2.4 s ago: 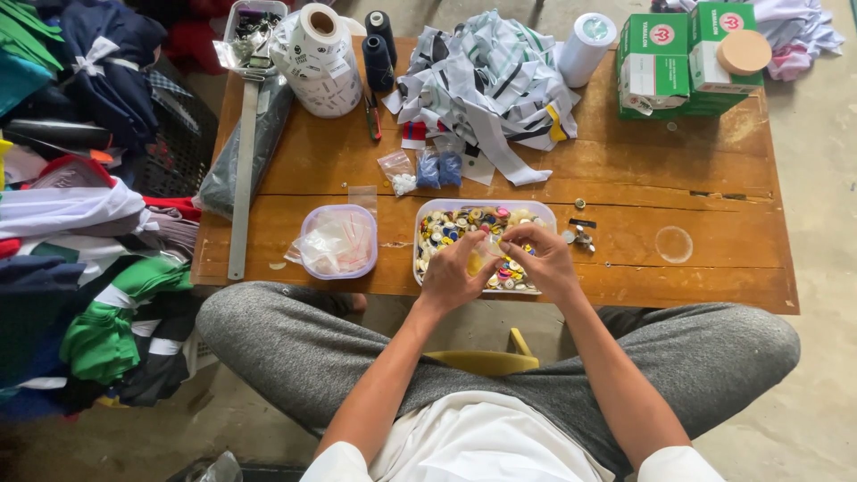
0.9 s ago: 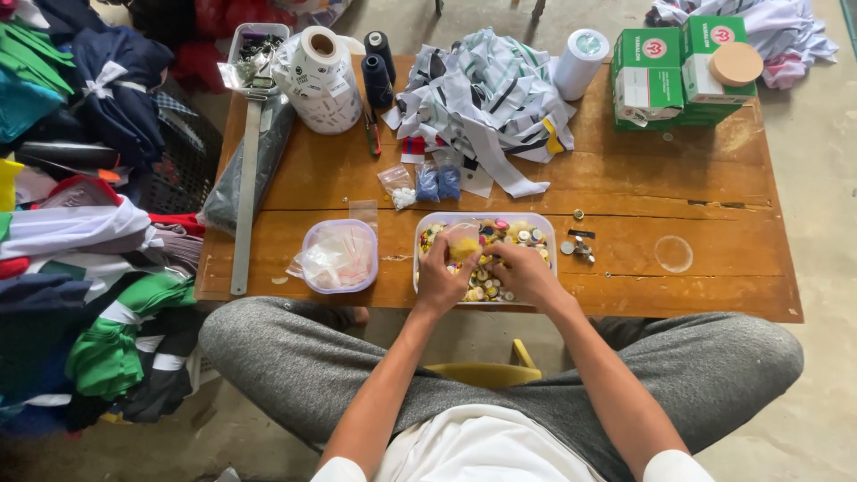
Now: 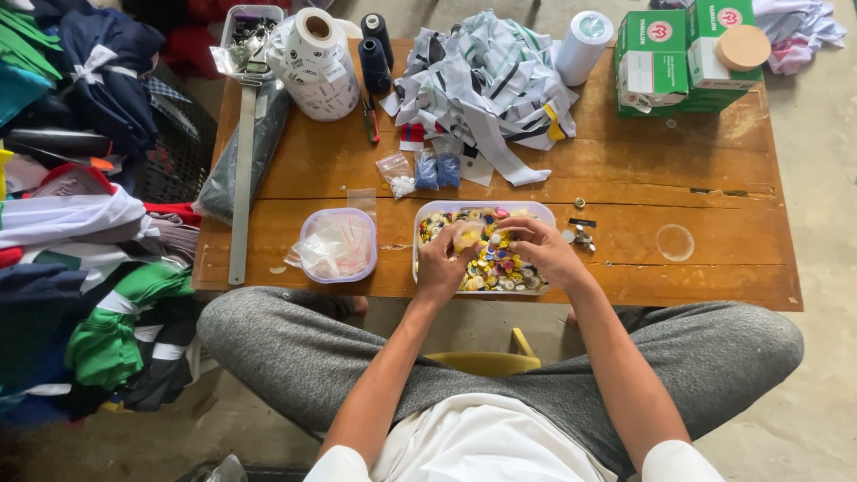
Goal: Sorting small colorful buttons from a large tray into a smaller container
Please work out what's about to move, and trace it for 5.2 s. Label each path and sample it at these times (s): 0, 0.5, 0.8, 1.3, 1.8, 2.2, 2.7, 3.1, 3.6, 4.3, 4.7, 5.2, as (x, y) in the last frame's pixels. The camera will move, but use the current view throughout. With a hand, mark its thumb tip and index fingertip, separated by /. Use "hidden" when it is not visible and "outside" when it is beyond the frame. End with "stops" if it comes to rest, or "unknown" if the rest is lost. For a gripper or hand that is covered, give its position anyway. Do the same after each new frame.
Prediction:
small clear zip bag of yellow buttons: (466, 240) (466, 244) (465, 248) (469, 247) (481, 256) (467, 246) (466, 243) (474, 245) (484, 255) stops
left hand: (484, 243)/(467, 229) (490, 242)/(472, 229) (491, 249)/(470, 233) (489, 243)/(480, 232) (500, 260)/(491, 241) (487, 246)/(478, 232) (489, 248)/(470, 236) (495, 254)/(474, 244) (503, 265)/(488, 257) (500, 268)/(492, 248) (498, 264)/(491, 242) (503, 269)/(493, 258)
right hand: (511, 247)/(502, 220) (504, 241)/(499, 226) (497, 251)/(495, 241) (497, 244)/(495, 234) (499, 243)/(495, 228) (522, 232)/(510, 212) (501, 242)/(503, 225) (502, 241)/(499, 233) (496, 246)/(493, 235) (501, 247)/(496, 239) stops

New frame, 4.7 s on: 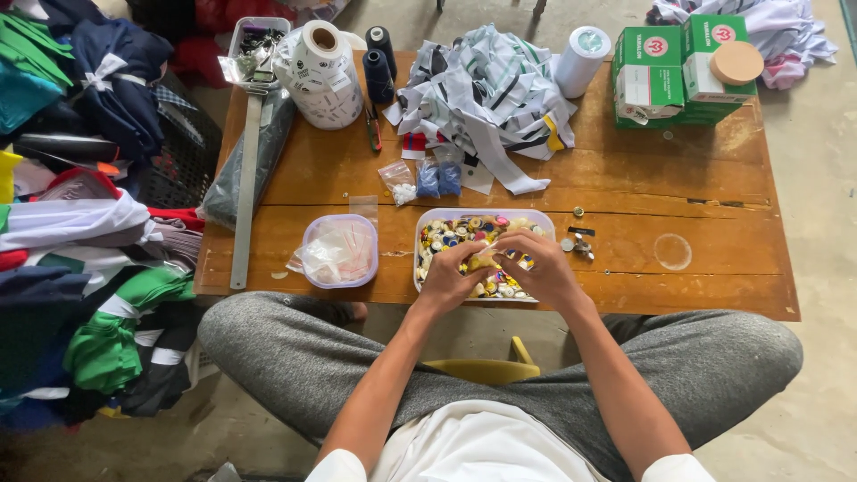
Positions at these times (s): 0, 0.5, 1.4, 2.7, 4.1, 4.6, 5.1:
small clear zip bag of yellow buttons: (482, 260) (485, 259) (480, 256) (458, 247) (460, 247) (476, 255) (484, 258)
left hand: (498, 271)/(491, 248) (502, 275)/(493, 265) (497, 268)/(486, 266) (480, 243)/(463, 241) (477, 239)/(469, 237) (495, 258)/(484, 247) (499, 263)/(491, 250)
right hand: (498, 258)/(489, 247) (499, 259)/(491, 247) (500, 259)/(490, 246) (501, 258)/(493, 245) (506, 247)/(501, 234) (502, 250)/(499, 243) (501, 247)/(499, 233)

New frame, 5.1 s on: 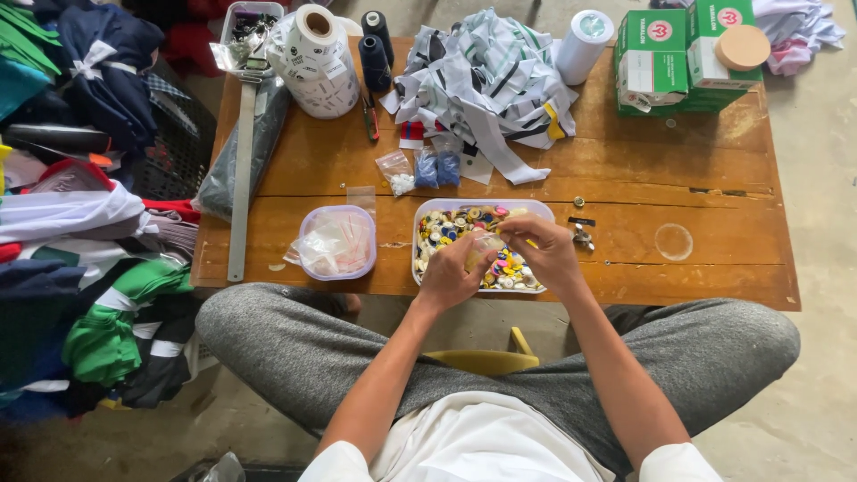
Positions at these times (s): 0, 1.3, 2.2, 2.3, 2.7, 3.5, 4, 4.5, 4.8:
small clear zip bag of yellow buttons: (483, 249) (458, 232) (459, 234) (462, 237) (475, 247) (470, 244) (468, 233) (462, 233) (461, 233)
left hand: (498, 255)/(490, 242) (474, 235)/(456, 240) (473, 233)/(468, 225) (479, 235)/(472, 226) (491, 248)/(486, 241) (490, 243)/(483, 232) (485, 246)/(466, 226) (479, 238)/(462, 215) (478, 238)/(460, 214)
right hand: (500, 238)/(498, 224) (508, 240)/(501, 226) (489, 257)/(486, 251) (494, 254)/(490, 250) (508, 235)/(503, 228) (505, 234)/(499, 224) (493, 266)/(491, 253) (509, 244)/(499, 228) (503, 242)/(498, 232)

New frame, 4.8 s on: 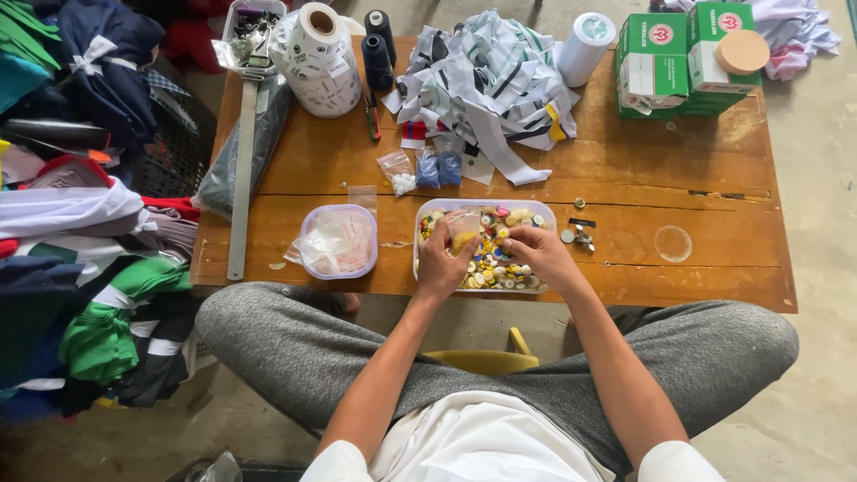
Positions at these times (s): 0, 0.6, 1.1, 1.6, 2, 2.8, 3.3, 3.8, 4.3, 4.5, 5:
small clear zip bag of yellow buttons: (462, 233) (473, 246) (486, 250) (471, 244) (465, 240) stops
left hand: (480, 238)/(462, 214) (498, 252)/(485, 234) (502, 258)/(494, 247) (488, 236)/(484, 229) (480, 231)/(474, 230) (479, 233)/(474, 234) (475, 229)/(473, 233) (482, 233)/(478, 235) (484, 233)/(480, 235) (484, 233)/(479, 235) (478, 228)/(475, 230)
right hand: (504, 242)/(499, 233) (506, 239)/(501, 232) (502, 241)/(494, 234) (484, 273)/(480, 248) (502, 250)/(495, 236) (502, 239)/(496, 227) (503, 238)/(499, 228) (516, 237)/(509, 227) (514, 245)/(503, 231) (503, 241)/(500, 234) (500, 236)/(497, 227)

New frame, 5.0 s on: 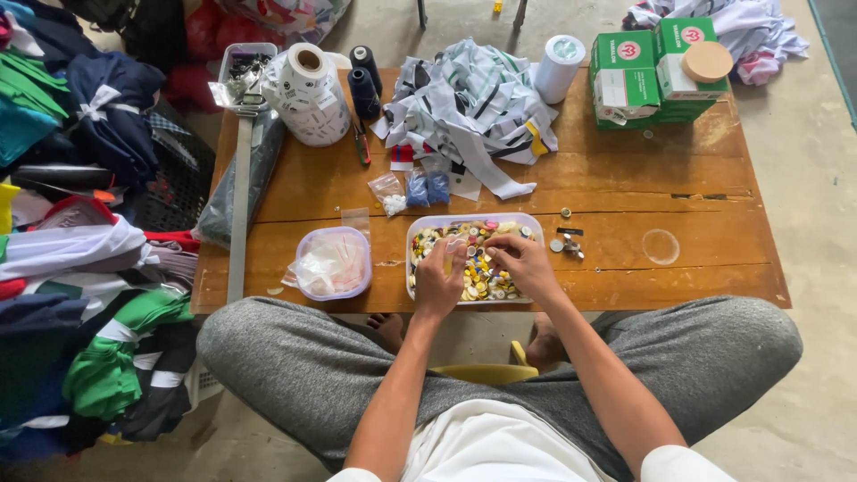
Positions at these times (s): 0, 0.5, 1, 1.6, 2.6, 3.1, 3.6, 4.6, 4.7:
small clear zip bag of yellow buttons: (454, 252) (456, 250) (457, 251) (466, 260) (465, 261) (472, 258) (477, 254) (474, 255) (467, 255)
left hand: (465, 243)/(463, 245) (465, 245)/(464, 248) (468, 247)/(465, 249) (491, 263)/(474, 250) (493, 263)/(480, 256) (492, 271)/(477, 260) (491, 270)/(485, 257) (491, 273)/(488, 254) (485, 276)/(478, 250)
right hand: (488, 250)/(486, 241) (507, 235)/(508, 225) (503, 245)/(503, 232) (498, 246)/(485, 230) (477, 258)/(474, 252) (488, 250)/(484, 244) (494, 254)/(485, 240) (487, 245)/(481, 241) (479, 249)/(472, 243)

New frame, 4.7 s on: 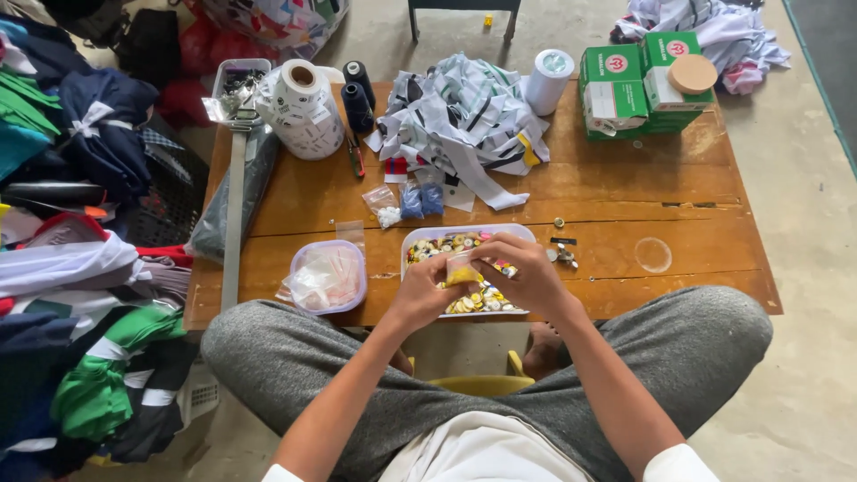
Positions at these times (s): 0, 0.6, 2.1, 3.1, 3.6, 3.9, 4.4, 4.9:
small clear zip bag of yellow buttons: (462, 269) (446, 272) (439, 269) (461, 273) (455, 267) (458, 263) (451, 258) (449, 261)
left hand: (480, 290)/(473, 264) (478, 281)/(457, 253) (462, 270)/(446, 252) (487, 284)/(468, 274) (471, 281)/(455, 258) (475, 282)/(459, 254) (470, 271)/(453, 258) (463, 267)/(451, 259)
right hand: (474, 263)/(467, 258) (486, 260)/(475, 241) (485, 260)/(474, 253) (472, 257)/(455, 241) (474, 293)/(473, 272) (479, 271)/(474, 262) (494, 252)/(480, 241) (484, 266)/(478, 247)

